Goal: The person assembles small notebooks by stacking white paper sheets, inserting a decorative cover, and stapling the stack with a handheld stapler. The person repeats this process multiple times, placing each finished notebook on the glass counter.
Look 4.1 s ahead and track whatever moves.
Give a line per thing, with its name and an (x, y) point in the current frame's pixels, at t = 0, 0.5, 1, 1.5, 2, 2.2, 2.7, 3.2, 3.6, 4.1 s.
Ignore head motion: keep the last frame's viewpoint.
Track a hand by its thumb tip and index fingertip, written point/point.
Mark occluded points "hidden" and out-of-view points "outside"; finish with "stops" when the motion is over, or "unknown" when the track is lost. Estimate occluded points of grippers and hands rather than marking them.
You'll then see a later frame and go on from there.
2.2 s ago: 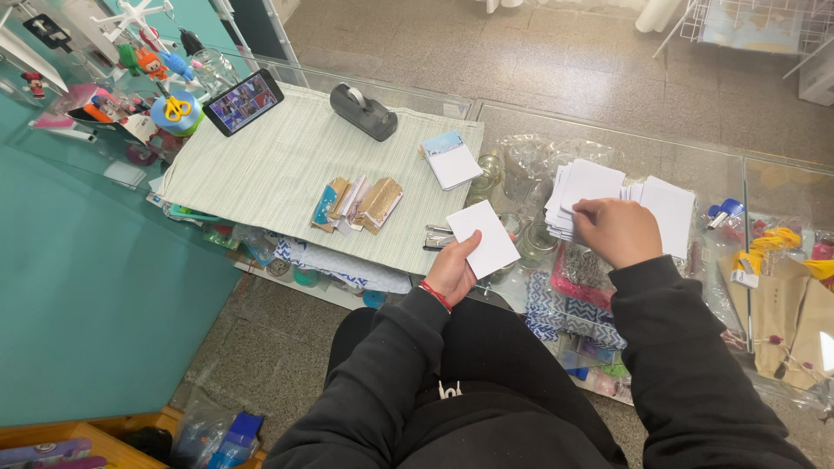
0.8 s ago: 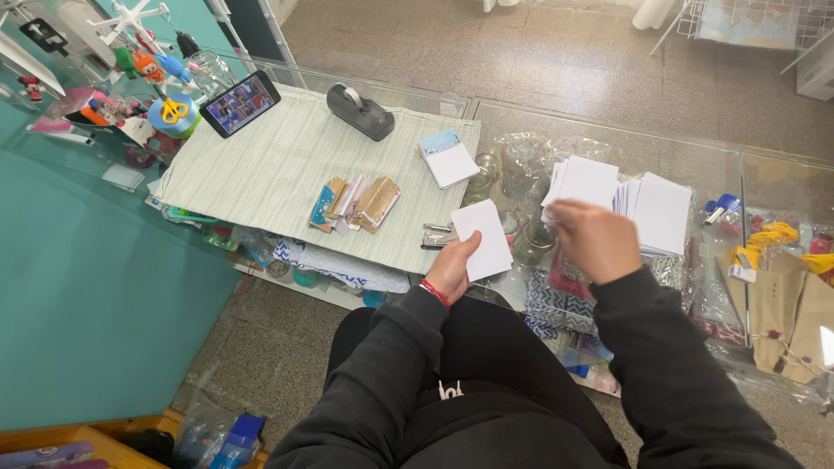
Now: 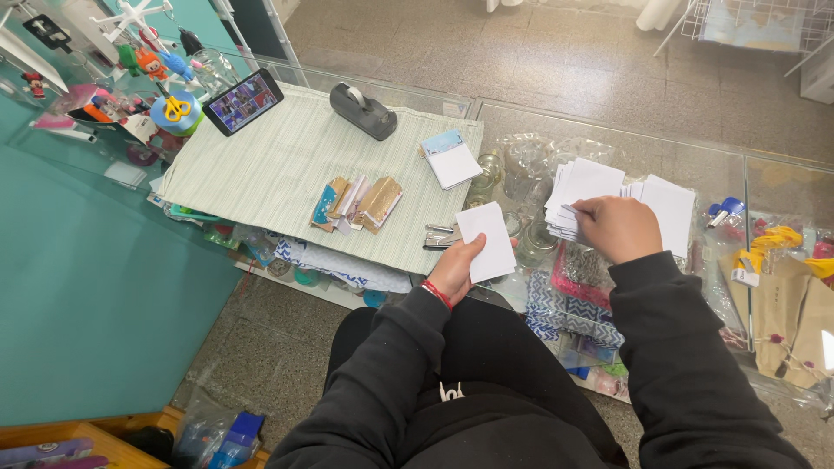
stack of white paper sheets: (486, 242) (486, 241) (486, 240) (457, 233) (394, 217) (394, 217) (415, 213) (411, 221) (418, 223) (417, 224)
metal plier stapler: (439, 237) (439, 237) (439, 237) (441, 238) (444, 238) (458, 227) (488, 223) stops
left hand: (490, 228)/(499, 231) (489, 228)/(498, 230) (488, 226)/(496, 229) (432, 214)/(478, 217) (400, 217)/(407, 212) (408, 214)/(403, 217) (424, 223)/(412, 216) (427, 230)/(413, 211) (425, 233)/(419, 216) (340, 217)/(345, 201)
right hand: (583, 216)/(577, 208) (582, 216)/(575, 209) (598, 207)/(588, 182) (473, 265)/(456, 253) (451, 255)/(447, 217) (463, 244)/(462, 211) (449, 238)/(448, 196) (426, 234)/(409, 200) (432, 230)/(423, 201) (434, 225)/(432, 226)

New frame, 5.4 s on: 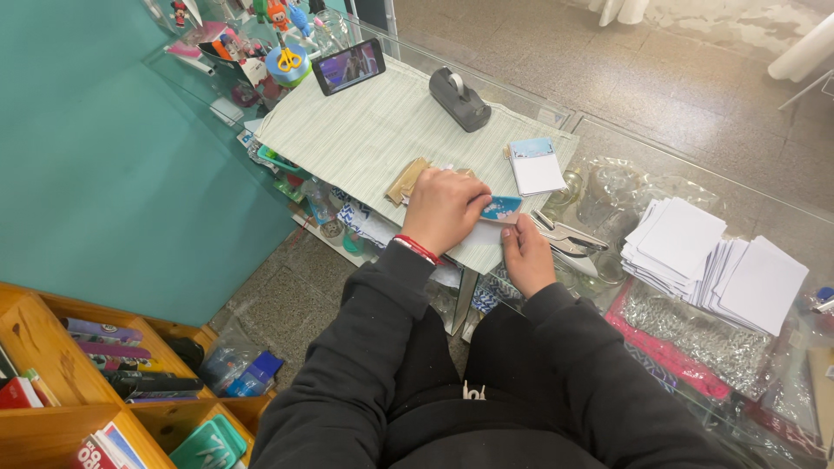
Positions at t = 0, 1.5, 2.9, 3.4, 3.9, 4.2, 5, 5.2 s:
stack of white paper sheets: (495, 227) (528, 236) (495, 188) (496, 184) (482, 181) stops
metal plier stapler: (567, 241) (567, 241) (567, 241) (567, 241) (541, 234) (536, 233) (517, 231) (516, 229)
left hand: (486, 198)/(488, 194) (499, 231)/(498, 226) (491, 221)/(486, 215) (500, 218)/(497, 207) (496, 215)/(490, 205) stops
right hand: (507, 231)/(506, 229) (477, 255)/(508, 205) (515, 224)/(507, 226) (539, 221)/(556, 206) (527, 244)/(569, 209) (525, 244)/(558, 224) (510, 234)/(527, 232) (506, 226)/(529, 243)

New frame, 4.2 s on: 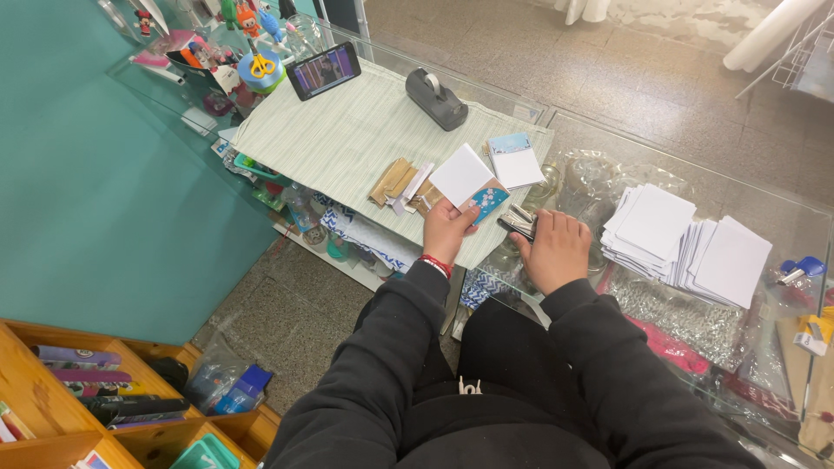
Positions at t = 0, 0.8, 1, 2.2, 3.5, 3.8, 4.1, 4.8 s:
stack of white paper sheets: (463, 176) (462, 178) (462, 178) (458, 178) (503, 222) (508, 209) (521, 167) (518, 167)
blue floral notebook cover: (487, 201) (488, 201) (488, 201) (485, 197) (471, 228) (478, 197) (508, 144) (514, 143)
metal plier stapler: (521, 224) (504, 223) (503, 221) (506, 220) hidden (519, 236) stops
left hand: (479, 208)/(471, 200) (477, 210)/(473, 202) (476, 211)/(471, 203) (477, 208)/(472, 204) (476, 221)/(475, 216) (472, 209)/(469, 194) (477, 213)/(481, 207) (480, 216)/(485, 212)
right hand: (510, 237)/(541, 215) (495, 228)/(511, 225) (492, 219)/(514, 235) (494, 222)/(517, 231) (509, 217)/(519, 185) (523, 201)/(517, 199) (540, 178)/(535, 157) (517, 190)/(539, 160)

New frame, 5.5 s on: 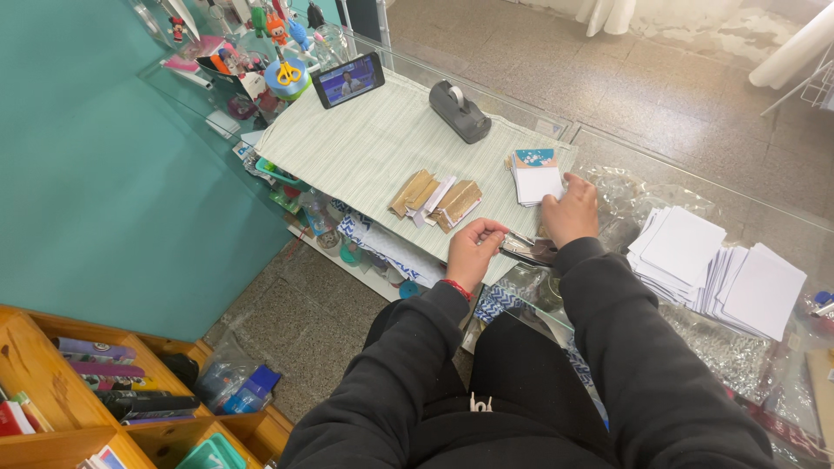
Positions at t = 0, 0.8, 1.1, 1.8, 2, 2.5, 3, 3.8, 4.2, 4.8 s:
stack of white paper sheets: hidden hidden hidden hidden hidden (683, 240) (692, 224) (526, 261) (529, 266) (530, 267)
left hand: (500, 234)/(506, 230) (502, 238)/(507, 234) (506, 244)/(511, 241) (506, 237)/(513, 235) (506, 237)/(513, 236) (506, 240)/(514, 237) (507, 239)/(514, 236) (530, 242)/(552, 234) (524, 238)/(551, 235) (524, 239)/(550, 236)
right hand: (551, 199)/(567, 177) (516, 204)/(559, 172) (539, 223)/(569, 185) (655, 280)/(653, 263) (661, 275)/(658, 260) (668, 268)/(660, 258) (678, 245)/(676, 228) (548, 298)/(541, 278) (654, 275)/(656, 246) (660, 273)/(661, 251)

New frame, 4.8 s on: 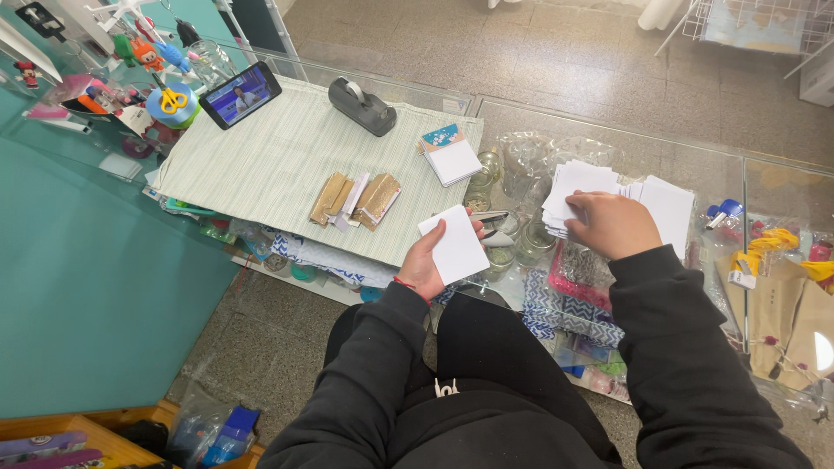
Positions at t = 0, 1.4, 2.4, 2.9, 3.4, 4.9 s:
left hand: (441, 219)/(468, 210) (437, 217)/(464, 213) (441, 245)/(469, 211) (455, 243)/(465, 219) (459, 232)/(472, 208) (433, 208)/(479, 210)
right hand: (572, 222)/(569, 201) (511, 234)/(496, 213) (456, 290)/(448, 247) (454, 295)/(437, 221) (562, 235)/(559, 206) (514, 232)/(492, 217)

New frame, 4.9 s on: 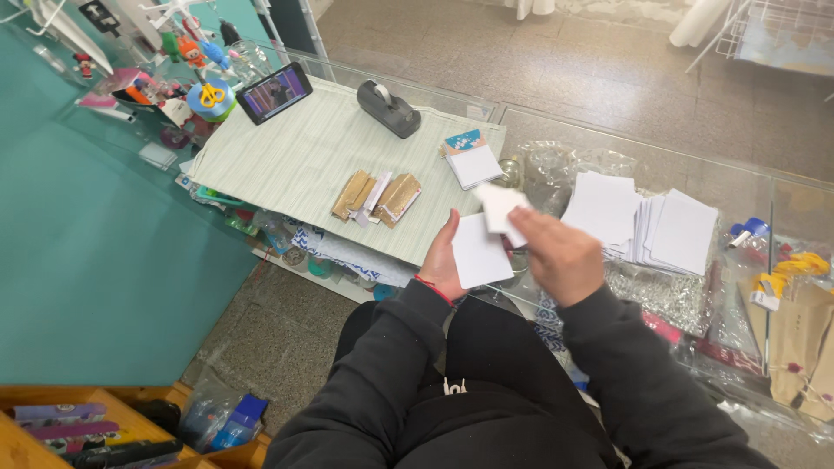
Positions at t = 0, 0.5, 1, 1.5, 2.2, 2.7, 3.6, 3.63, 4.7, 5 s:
metal plier stapler: (507, 226) (507, 226) (474, 234) (475, 220) (506, 219) stops
stack of white paper sheets: (480, 250) (460, 242) (427, 237) (427, 240) (438, 218) stops
left hand: (454, 209)/(499, 214) (442, 213)/(485, 212) (422, 224)/(436, 199) (423, 223)/(433, 204) (446, 221)/(437, 207) (442, 228)/(423, 203) (433, 213)/(422, 199) (432, 213)/(421, 199) (431, 224)/(425, 207) (434, 227)/(424, 208)
right hand: (533, 237)/(512, 221) (470, 267)/(452, 252) (471, 251)/(472, 223) (480, 235)/(482, 205) (457, 222)/(459, 207) (452, 226)/(452, 200) (459, 231)/(466, 187) (458, 231)/(467, 186) (456, 231)/(455, 196) (463, 230)/(457, 196)

